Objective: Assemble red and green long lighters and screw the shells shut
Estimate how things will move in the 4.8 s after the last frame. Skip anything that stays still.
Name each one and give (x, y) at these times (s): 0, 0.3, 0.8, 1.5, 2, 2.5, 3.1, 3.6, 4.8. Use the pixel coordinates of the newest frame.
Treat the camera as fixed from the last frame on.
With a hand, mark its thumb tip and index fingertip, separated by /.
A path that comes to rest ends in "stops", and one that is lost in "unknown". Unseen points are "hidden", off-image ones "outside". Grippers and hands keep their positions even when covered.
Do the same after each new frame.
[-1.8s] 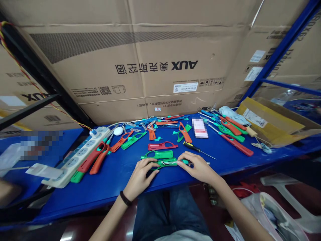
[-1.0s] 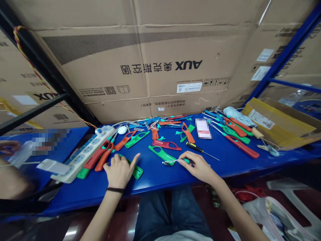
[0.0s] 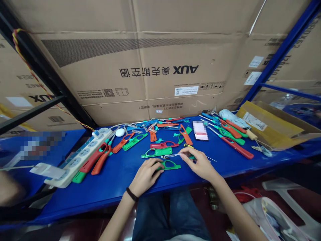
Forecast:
left hand: (162, 170)/(164, 170) (158, 172)/(159, 167) (157, 170)/(160, 166) (157, 170)/(161, 163) (157, 170)/(161, 162) (159, 169)/(163, 161) (161, 161)/(163, 160) (160, 161)/(162, 158) (158, 170)/(162, 160)
right hand: (182, 155)/(180, 155) (180, 161)/(177, 161) (178, 160)/(176, 161) (178, 157)/(176, 158) (176, 158)/(174, 158) (181, 163)/(176, 163) (179, 164)/(175, 163) (177, 165)/(174, 164) (177, 163)/(173, 162)

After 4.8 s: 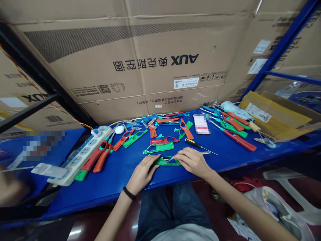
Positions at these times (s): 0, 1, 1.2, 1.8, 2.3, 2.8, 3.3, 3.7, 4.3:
lighter nozzle tube with wires: (189, 157) (188, 159) (189, 161) (189, 163) (187, 163) stops
left hand: (159, 165)/(162, 156) (160, 161)/(163, 160) (159, 162)/(164, 159) (154, 171)/(164, 161) (159, 171)/(164, 160) stops
right hand: (178, 158)/(174, 158) (178, 164)/(175, 163) (179, 165)/(176, 164) (178, 168)/(175, 167) (177, 167)/(175, 167) (175, 169)/(175, 169) (174, 167)/(173, 167) (174, 168)/(174, 168) (175, 169)/(171, 169)

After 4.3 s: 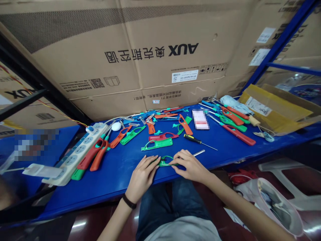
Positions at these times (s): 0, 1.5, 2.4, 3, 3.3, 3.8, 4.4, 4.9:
lighter nozzle tube with wires: (185, 159) (189, 158) (189, 159) (190, 159) (190, 160) (190, 160) (188, 161) (192, 158)
left hand: (158, 166)/(164, 159) (173, 164)/(179, 158) (171, 164)/(179, 155) (172, 165)/(179, 158) (172, 164)/(178, 156) (173, 165)/(178, 155) (156, 169)/(159, 161) (161, 165)/(164, 159)
right hand: (174, 166)/(170, 165) (186, 161)/(183, 159) (184, 161)/(180, 160) (184, 161)/(180, 161) (184, 161)/(180, 160) (183, 165)/(178, 159) (165, 166)/(170, 164) (170, 162)/(172, 161)

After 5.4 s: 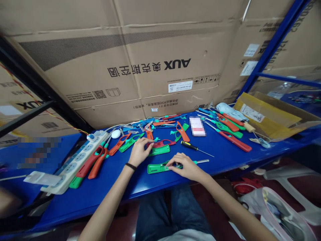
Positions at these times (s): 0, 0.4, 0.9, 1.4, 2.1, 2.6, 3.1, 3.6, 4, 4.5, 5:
clear lighter fuel tank: (142, 128) (142, 128) (143, 129) (149, 126) (158, 167) (158, 166) (160, 167) stops
left hand: (153, 144)/(155, 143) (149, 128)/(148, 128) (148, 130)/(144, 134) (151, 129)/(150, 131) (161, 169)/(162, 167) (160, 169)/(162, 167) (162, 170)/(164, 167) (160, 168)/(162, 166) (160, 169)/(162, 166) (162, 169)/(164, 166) (163, 168)/(165, 166)

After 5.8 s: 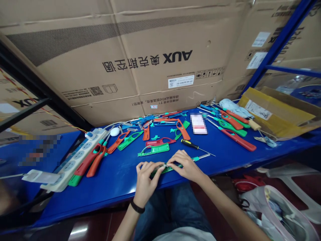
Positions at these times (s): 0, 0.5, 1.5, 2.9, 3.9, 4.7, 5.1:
green lighter shell half: (165, 169) (163, 168) (165, 166) (155, 169) (158, 167) stops
lighter nozzle tube with wires: (196, 159) (196, 159) (197, 159) (191, 153) (190, 161) stops
clear lighter fuel tank: (160, 167) (159, 171) (161, 167) hidden (152, 169) stops
left hand: (163, 168)/(165, 165) (162, 171)/(163, 166) (159, 182)/(164, 165) (156, 174)/(156, 161) (142, 157)/(139, 153) (147, 141)/(146, 142) (156, 137)/(156, 140)
right hand: (168, 165)/(168, 166) (166, 170)/(167, 169) (171, 161)/(170, 163) (156, 172)/(153, 173) (198, 162)/(193, 158) (196, 170)/(190, 167) (189, 167)/(183, 165)

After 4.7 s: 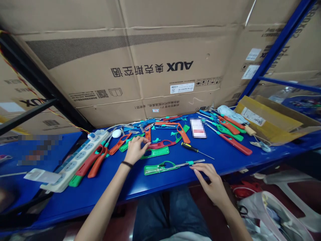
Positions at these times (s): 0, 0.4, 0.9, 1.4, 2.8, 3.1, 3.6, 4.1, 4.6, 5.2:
teal lighter trigger: (157, 141) (160, 139) (164, 163) (163, 165) (165, 164) (166, 164) (167, 163) (166, 166) stops
left hand: (149, 144)/(148, 144) (158, 140)/(157, 142) (159, 169)/(163, 167) (158, 169)/(160, 167) (162, 166)/(162, 163) (167, 167)/(168, 158) (164, 174)/(167, 170) (163, 173)/(166, 171) (162, 175)/(166, 176) (162, 174)/(165, 176)
right hand: (196, 172)/(191, 169) (190, 168)/(184, 166) (167, 168)/(163, 161) (165, 168)/(162, 163) (166, 170)/(164, 164) (167, 163)/(165, 162) (170, 165)/(169, 164) (172, 167)/(170, 168) (171, 168)/(170, 171) (173, 168)/(173, 169)

